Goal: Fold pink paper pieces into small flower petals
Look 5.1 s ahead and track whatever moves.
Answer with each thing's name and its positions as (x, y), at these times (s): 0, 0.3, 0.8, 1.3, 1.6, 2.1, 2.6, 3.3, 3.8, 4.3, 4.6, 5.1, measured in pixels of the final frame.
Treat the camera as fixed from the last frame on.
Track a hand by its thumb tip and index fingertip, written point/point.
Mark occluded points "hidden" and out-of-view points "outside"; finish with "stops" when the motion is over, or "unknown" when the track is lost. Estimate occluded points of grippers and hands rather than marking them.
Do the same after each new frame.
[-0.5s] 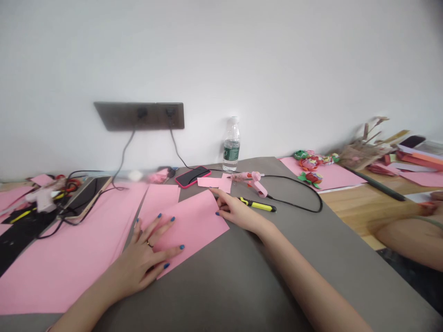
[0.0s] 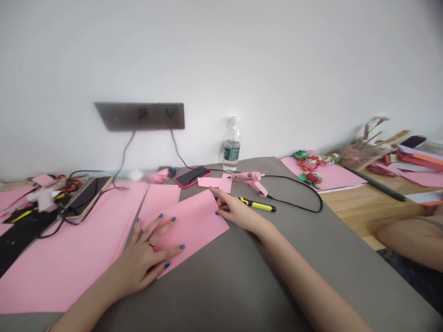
large creased pink paper sheet: (186, 229) (185, 229) (186, 229) (186, 230) (185, 229) (186, 228) (180, 231) (180, 232) (166, 190) (175, 186) (181, 184) (184, 186)
left hand: (159, 255)/(182, 247) (160, 254)/(182, 247) (160, 254)/(182, 249) (161, 246)/(180, 237) (160, 247)/(180, 237) (170, 225)/(177, 212) (161, 237)/(155, 218) (166, 218)/(162, 213) (149, 181)/(152, 186) (157, 181)/(168, 183) (152, 175)/(157, 176) (152, 177)/(159, 184)
right hand: (220, 211)/(208, 190) (220, 212)/(208, 190) (220, 212)/(209, 189) (188, 241)/(173, 227) (181, 232)/(170, 216) (183, 231)/(173, 209) (199, 212)/(198, 192) (211, 206)/(206, 188) (222, 187)/(218, 176) (202, 167)/(202, 174) (204, 171)/(201, 179) (211, 173)/(206, 178)

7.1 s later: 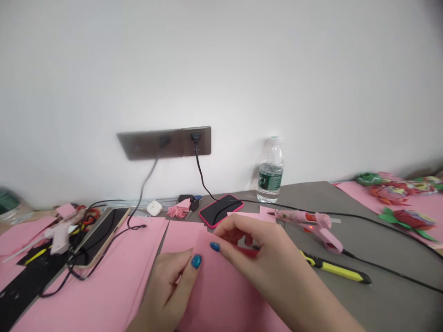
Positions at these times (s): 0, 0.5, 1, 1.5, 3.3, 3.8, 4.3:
large creased pink paper sheet: (221, 286) (213, 293) (211, 300) (217, 297) (213, 262) stops
left hand: (197, 255)/(186, 289) (192, 270)/(187, 315) (195, 268)/(189, 305) (168, 235)/(153, 262) unknown
right hand: (214, 241)/(212, 247) (216, 252)/(218, 271) (216, 259)/(220, 282) (240, 263)/(247, 274) (272, 232)/(271, 252) (272, 234)/(286, 259) (272, 223)/(280, 244)

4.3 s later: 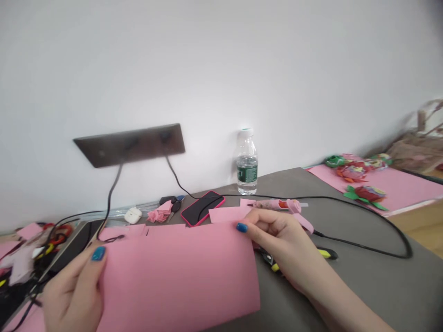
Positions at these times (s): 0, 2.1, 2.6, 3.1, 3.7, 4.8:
large creased pink paper sheet: (176, 275) (196, 313) (200, 301) (200, 310) (198, 299) (198, 304)
right hand: (236, 221)/(248, 240) (212, 281)/(198, 289) outside outside outside outside/(160, 327)

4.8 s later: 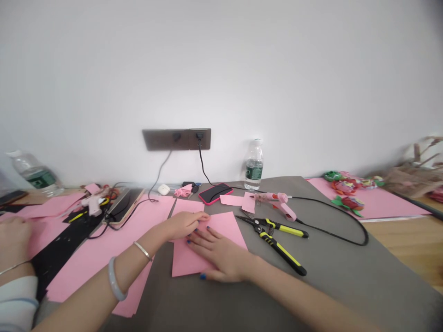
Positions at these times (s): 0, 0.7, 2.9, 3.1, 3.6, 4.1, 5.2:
large creased pink paper sheet: (210, 242) (210, 242) (209, 235) (216, 237) (204, 255) (214, 277) (221, 268)
left hand: (196, 222)/(209, 218) (196, 222)/(210, 218) (208, 255)/(215, 257) (213, 250)/(211, 259) (182, 245)/(182, 260) (199, 240)/(180, 248) (178, 237)/(169, 254)
right hand: (201, 278)/(187, 246) outside/(171, 277) (234, 252)/(227, 255) (227, 246)/(222, 252) (265, 220)/(261, 228) (233, 223)/(246, 240) (254, 258)/(250, 267)

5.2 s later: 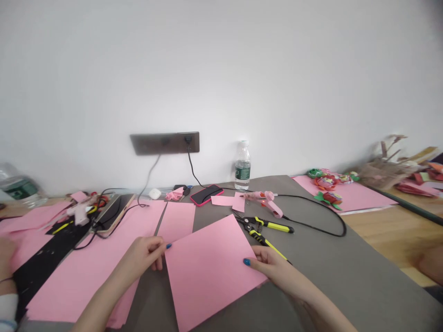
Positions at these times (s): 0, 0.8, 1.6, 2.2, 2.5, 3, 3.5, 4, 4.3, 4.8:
large creased pink paper sheet: (211, 269) (216, 275) (206, 264) (210, 276) (207, 277) (208, 279) stops
left hand: (168, 241)/(160, 259) (178, 231)/(183, 233) (182, 218)/(179, 205) (199, 274)/(209, 271) (180, 256)/(192, 247) (179, 255)/(191, 242) (173, 241)/(175, 225) (177, 246)/(185, 235) (182, 248)/(189, 231) (183, 247)/(191, 231)
right hand: (242, 256)/(239, 265) (250, 260)/(264, 290) (215, 207)/(213, 209) (215, 254)/(207, 239) (224, 246)/(204, 240) (222, 244)/(204, 244) (220, 252)/(207, 254) (216, 246)/(211, 231) (213, 251)/(206, 234) (216, 242)/(215, 238)

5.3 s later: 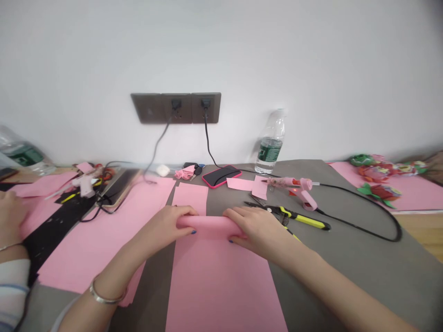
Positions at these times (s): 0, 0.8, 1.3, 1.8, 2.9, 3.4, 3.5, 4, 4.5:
large creased pink paper sheet: (221, 274) (223, 278) (226, 280) (228, 283) (219, 276) (220, 281) stops
left hand: (192, 228)/(200, 223) (187, 228)/(197, 229) (194, 230)/(201, 235) (199, 243)/(211, 237) (173, 245)/(191, 235) (169, 244)/(184, 241) (169, 243)/(184, 241) (170, 242)/(186, 237) (169, 238)/(185, 232)
right hand: (233, 233)/(232, 228) (244, 231)/(243, 236) (240, 230)/(238, 233) (238, 246)/(233, 232) (236, 224)/(230, 207) (236, 225)/(231, 216) stops

